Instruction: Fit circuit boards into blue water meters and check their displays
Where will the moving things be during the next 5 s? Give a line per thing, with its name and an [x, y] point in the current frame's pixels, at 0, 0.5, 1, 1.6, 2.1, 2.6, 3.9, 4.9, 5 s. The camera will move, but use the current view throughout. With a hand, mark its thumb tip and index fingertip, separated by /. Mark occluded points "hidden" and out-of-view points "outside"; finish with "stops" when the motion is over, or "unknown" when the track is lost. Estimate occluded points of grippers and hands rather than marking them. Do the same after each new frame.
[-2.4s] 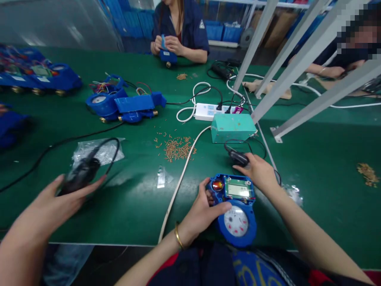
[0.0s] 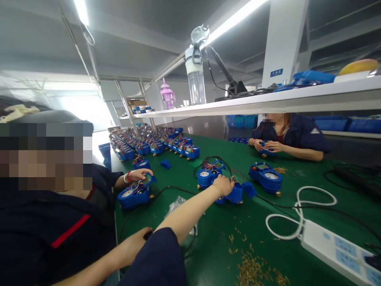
blue water meter: [230, 192] [230, 207] [263, 285] hidden hidden hidden hidden hidden hidden
green LCD circuit board in blue holder: [249, 190] [258, 216] [286, 266] outside outside outside outside outside outside
left hand: [235, 185]/[231, 180] [234, 198]/[231, 198] unknown

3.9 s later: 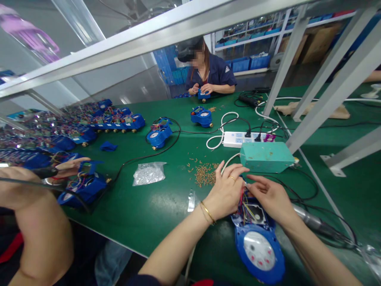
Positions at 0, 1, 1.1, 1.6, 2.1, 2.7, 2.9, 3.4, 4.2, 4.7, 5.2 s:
green LCD circuit board in blue holder: [241, 182] [242, 184] [243, 184] [238, 186] [240, 188] [245, 185] [247, 186] [250, 189] stops
left hand: [241, 187]/[244, 189] [244, 182]/[246, 185] [244, 182]/[246, 185] [188, 170]/[196, 173] [194, 195]/[187, 187] [240, 189]/[241, 188] [235, 187]/[231, 191] [245, 198]/[243, 207] [244, 198]/[238, 202] stops
right hand: [245, 186]/[244, 178] [246, 187]/[245, 179] [246, 186]/[245, 179] [248, 188]/[247, 182] [252, 190]/[250, 182] [254, 193]/[254, 185] [258, 196]/[258, 189] [262, 202]/[266, 196] stops

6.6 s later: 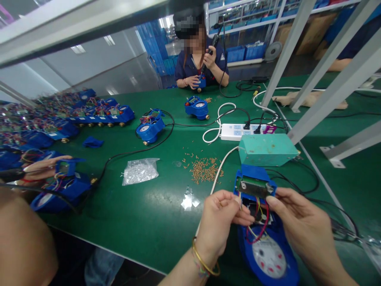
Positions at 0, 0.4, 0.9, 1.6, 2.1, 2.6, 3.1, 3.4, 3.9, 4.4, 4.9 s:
green LCD circuit board in blue holder: [254, 187] [254, 187] [254, 186] [253, 188] [254, 189] [254, 191] [248, 188] [248, 188] [245, 187] [241, 186] [240, 187]
left hand: [247, 195]/[242, 205] [247, 197]/[241, 204] [243, 196]/[238, 202] [251, 201]/[243, 206] [254, 206]/[229, 169] [252, 210]/[248, 178] [243, 202]/[240, 178] [242, 200]/[238, 178] [240, 199]/[237, 179] [238, 199]/[231, 178] [238, 200]/[230, 177]
right hand: [265, 199]/[267, 193] [264, 198]/[266, 193] [265, 197]/[267, 192] [265, 198]/[265, 193] [269, 195]/[263, 193] [270, 194]/[258, 191] [278, 215]/[267, 209] [266, 207]/[261, 203] [261, 203]/[257, 202] [259, 206]/[252, 204] [257, 203]/[250, 205]

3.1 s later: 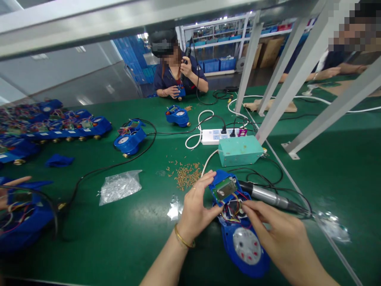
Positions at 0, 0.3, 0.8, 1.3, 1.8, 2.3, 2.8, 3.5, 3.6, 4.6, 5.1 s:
left hand: [223, 203]/[217, 181] [221, 201]/[215, 181] [219, 201]/[214, 182] [218, 201]/[209, 182] [218, 202]/[209, 181] [219, 202]/[211, 181] stops
right hand: [249, 208]/[241, 205] [240, 203]/[236, 201] [236, 200]/[234, 200] [235, 203]/[230, 203] [232, 201]/[228, 204] [236, 200]/[234, 210] [234, 202]/[231, 208] [231, 199]/[230, 205] [230, 197]/[231, 205] [226, 197]/[226, 209] [228, 195]/[228, 208]

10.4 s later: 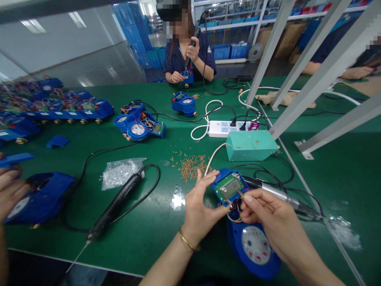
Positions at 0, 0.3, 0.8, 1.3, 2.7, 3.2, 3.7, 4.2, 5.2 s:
green LCD circuit board in blue holder: [230, 188] [230, 187] [230, 187] [229, 188] [238, 193] [238, 192] [236, 191] [243, 201] [245, 201]
left hand: [232, 201]/[219, 179] [233, 202]/[219, 179] [232, 202]/[220, 178] [232, 204]/[217, 182] [249, 216]/[238, 183] [249, 208]/[236, 185] [247, 206]/[232, 184] [253, 218]/[246, 187] [252, 217]/[247, 187]
right hand: [242, 196]/[242, 203] [243, 196]/[242, 203] [243, 198]/[242, 203] [240, 201]/[238, 205] [238, 206]/[240, 207] [242, 212]/[243, 211] [243, 227]/[255, 195] [251, 207]/[245, 187] [268, 203]/[274, 214]

